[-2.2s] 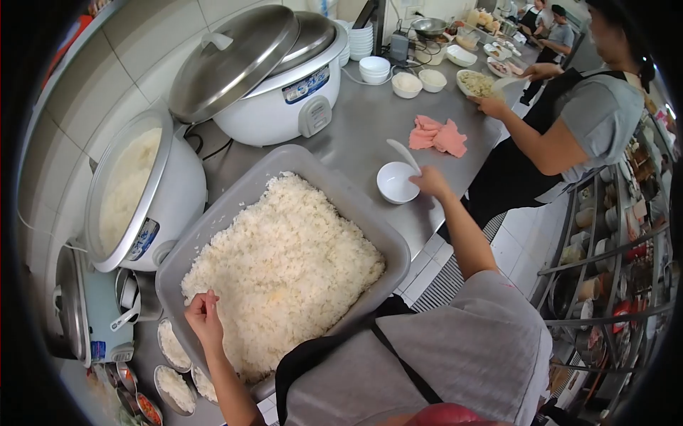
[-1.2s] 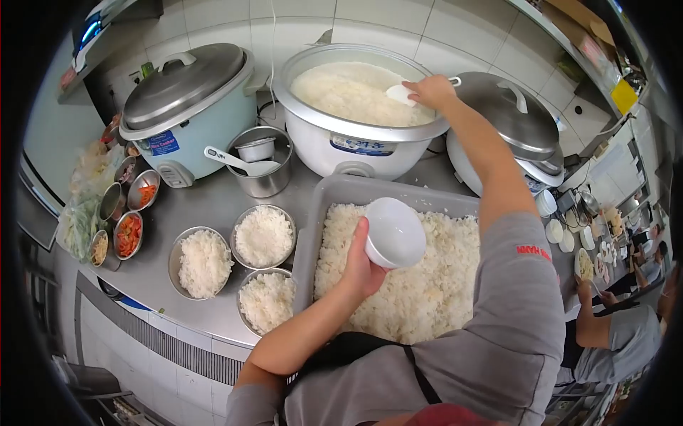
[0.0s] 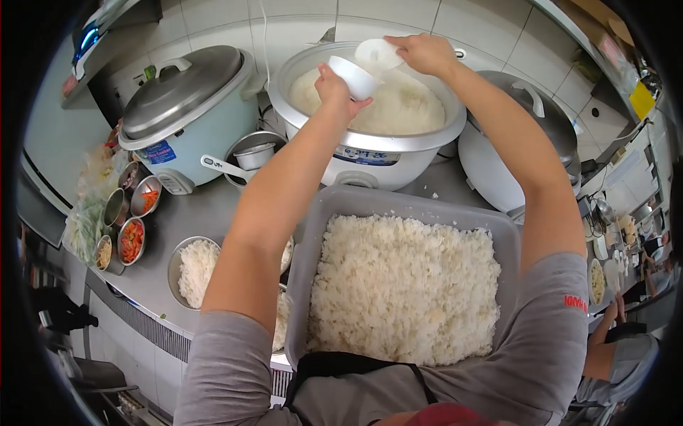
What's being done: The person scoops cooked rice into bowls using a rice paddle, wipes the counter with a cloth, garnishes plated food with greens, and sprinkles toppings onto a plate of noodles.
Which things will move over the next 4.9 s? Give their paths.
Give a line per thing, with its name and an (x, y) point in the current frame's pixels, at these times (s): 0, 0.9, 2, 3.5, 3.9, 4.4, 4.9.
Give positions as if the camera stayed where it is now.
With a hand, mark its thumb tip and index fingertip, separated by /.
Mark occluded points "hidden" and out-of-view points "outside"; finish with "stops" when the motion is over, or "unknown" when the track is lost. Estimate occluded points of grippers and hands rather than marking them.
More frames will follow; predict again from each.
small white rice bowl: (351, 78) (313, 60) (384, 132) (359, 231) (362, 237) (369, 235) (362, 236)
small white rice paddle: (391, 53) (383, 114) (403, 120) (406, 147) (394, 237) (380, 274) (409, 265)
left hand: (323, 63)/(333, 69) (276, 50)/(302, 52) (346, 103)/(379, 102) (322, 218)/(357, 201) (328, 224)/(358, 210) (328, 221)/(361, 205) (321, 227)/(353, 204)
right hand: (401, 50)/(390, 40) (394, 119)/(380, 108) (445, 159)/(438, 126) (427, 152)/(423, 152) (425, 269)/(415, 244) (421, 286)/(398, 281) (398, 289)/(406, 262)

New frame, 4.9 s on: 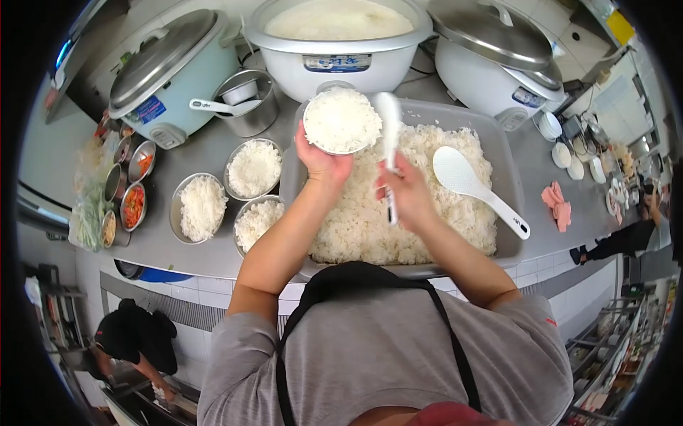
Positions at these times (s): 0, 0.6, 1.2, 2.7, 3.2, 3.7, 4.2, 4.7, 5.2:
small white rice bowl: (340, 121) (347, 130) (366, 145) (354, 134) (342, 130) (340, 137) (353, 136) (351, 135) (344, 131)
small white rice paddle: (390, 144) (412, 104) (401, 102) (401, 123) (365, 135) (491, 3) outside outside (349, 114)
steel rice cooker lid: (492, 32) (492, 32) (492, 32) (492, 32) (492, 32) (487, 28) (452, 4) (330, 15) (352, 11)
left hand: (301, 117)/(328, 95) (310, 115)/(344, 99) (338, 112)/(371, 114) (311, 108)/(356, 101) (298, 120)/(338, 103) (296, 117)/(335, 101) (307, 116)/(348, 105) (300, 116)/(341, 105) (297, 115)/(334, 99)
right hand: (383, 167)/(387, 144) (419, 146)/(418, 117) (437, 135)/(426, 111) (437, 142)/(422, 116) (387, 175)/(387, 141) (501, 13)/(506, 14) outside outside (390, 115)/(360, 94)

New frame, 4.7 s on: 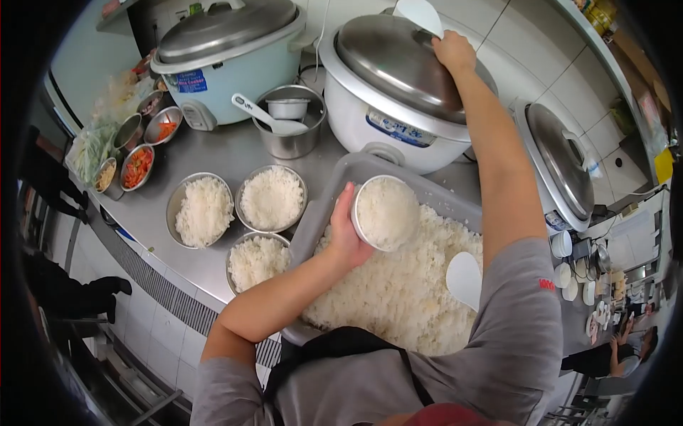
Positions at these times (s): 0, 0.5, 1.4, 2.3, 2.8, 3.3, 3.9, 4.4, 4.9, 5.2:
small white rice bowl: (385, 213) (379, 205) (449, 326) (557, 325) (563, 310) stops
small white rice paddle: (422, 16) (394, 193) hidden (422, 306) stops
steel rice cooker lid: (411, 69) (435, 75) stops
salmon pink cloth: (540, 321) (540, 321) (540, 321) (540, 321) (532, 337) (539, 350) (508, 393) (534, 337) (497, 378) (491, 395)
left hand: (346, 181)/(391, 183) (344, 179)/(387, 175) (467, 323)/(485, 316) (520, 352)/(518, 353) (529, 342)/(529, 339) (554, 344)/(553, 344) (511, 395)/(517, 390) (478, 378)/(481, 381) (454, 389)/(456, 388) (497, 391)/(493, 385)
right hand: (433, 38)/(444, 38) (435, 216)/(417, 186) (432, 394)/(526, 360) (559, 330)/(575, 337) (541, 342)/(540, 337) (522, 377)/(536, 366) (515, 396)/(521, 392) (532, 330)/(537, 327) (491, 381)/(496, 376) (489, 397)/(486, 392)

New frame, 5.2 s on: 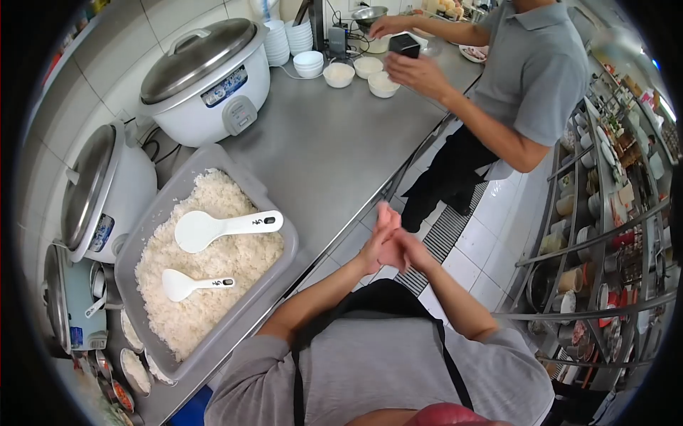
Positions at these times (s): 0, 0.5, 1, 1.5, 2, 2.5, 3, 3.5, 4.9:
salmon pink cloth: (388, 234) (322, 196) (425, 234) (370, 186) (301, 146) (240, 139) (190, 128) (190, 128) (171, 158)
left hand: (388, 223)/(393, 218) (345, 198)/(335, 190) (428, 243)/(423, 233) (379, 226)/(362, 194) (175, 271)/(184, 278) (166, 303)/(174, 307) (177, 315)/(172, 321) (178, 321)/(174, 326) (179, 336)/(175, 338)
right hand: (396, 235)/(388, 234) (407, 260)/(405, 255) (389, 239)/(389, 221) (396, 176)/(396, 163) (310, 158)/(313, 135) (248, 161)/(237, 151) (184, 172)/(174, 171) (173, 184)/(172, 184) (162, 170)/(162, 159)

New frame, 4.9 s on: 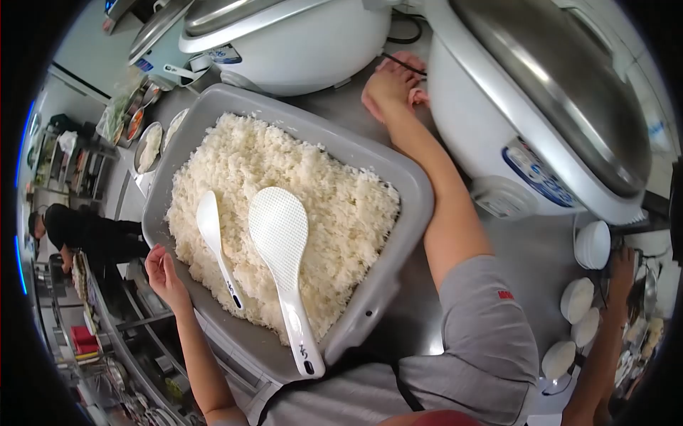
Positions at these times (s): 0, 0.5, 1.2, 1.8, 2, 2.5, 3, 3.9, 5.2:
salmon pink cloth: (406, 75) (407, 66) (434, 231) (386, 382) (460, 314) (454, 194) (340, 386) (415, 368) (415, 368)
left hand: (165, 252)/(161, 246) (164, 257)/(164, 251) (182, 246)/(177, 239) (200, 278)/(193, 265) (199, 281)/(194, 270) (204, 285)/(201, 275) (193, 295)/(188, 284) outside outside
right hand: (379, 72)/(396, 62) (374, 85)/(380, 82) (425, 249)/(419, 246) (397, 422)/(388, 415) (420, 383)/(446, 366) (412, 214)/(422, 201) (346, 400)/(351, 397) outside outside

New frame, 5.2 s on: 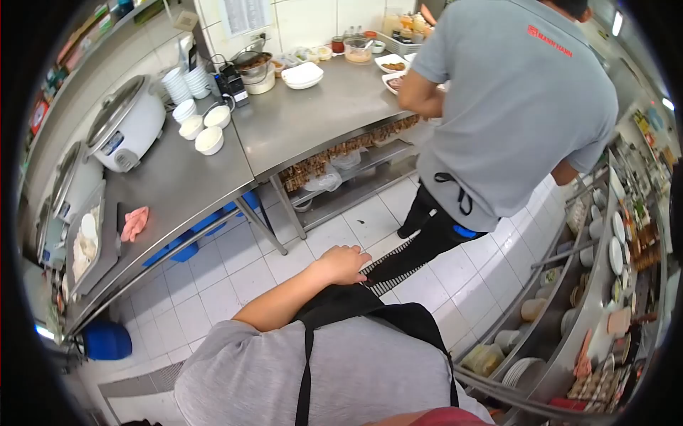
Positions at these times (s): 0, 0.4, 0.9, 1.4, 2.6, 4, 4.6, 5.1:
pale peach cloth: hidden (428, 78) (428, 78) (429, 76) (319, 71) (332, 114) (330, 122) (330, 122)
white square dish: (302, 76) (302, 76) (302, 76) (300, 79) (372, 245) (315, 149) (289, 101) (308, 81)
left hand: (361, 278)/(366, 256) (347, 177)/(341, 165) (296, 76)/(289, 90) (297, 90)/(296, 90) (402, 256)/(393, 258) (322, 165)/(309, 168) (292, 106)/(287, 114) (333, 92)/(329, 94)
right hand: (415, 333)/(414, 337) (436, 299)/(435, 302) (432, 259)/(432, 262) (440, 80)/(439, 76) (319, 70)/(319, 66) (351, 81)/(348, 80) (369, 47)/(361, 41) (375, 41)/(378, 39)

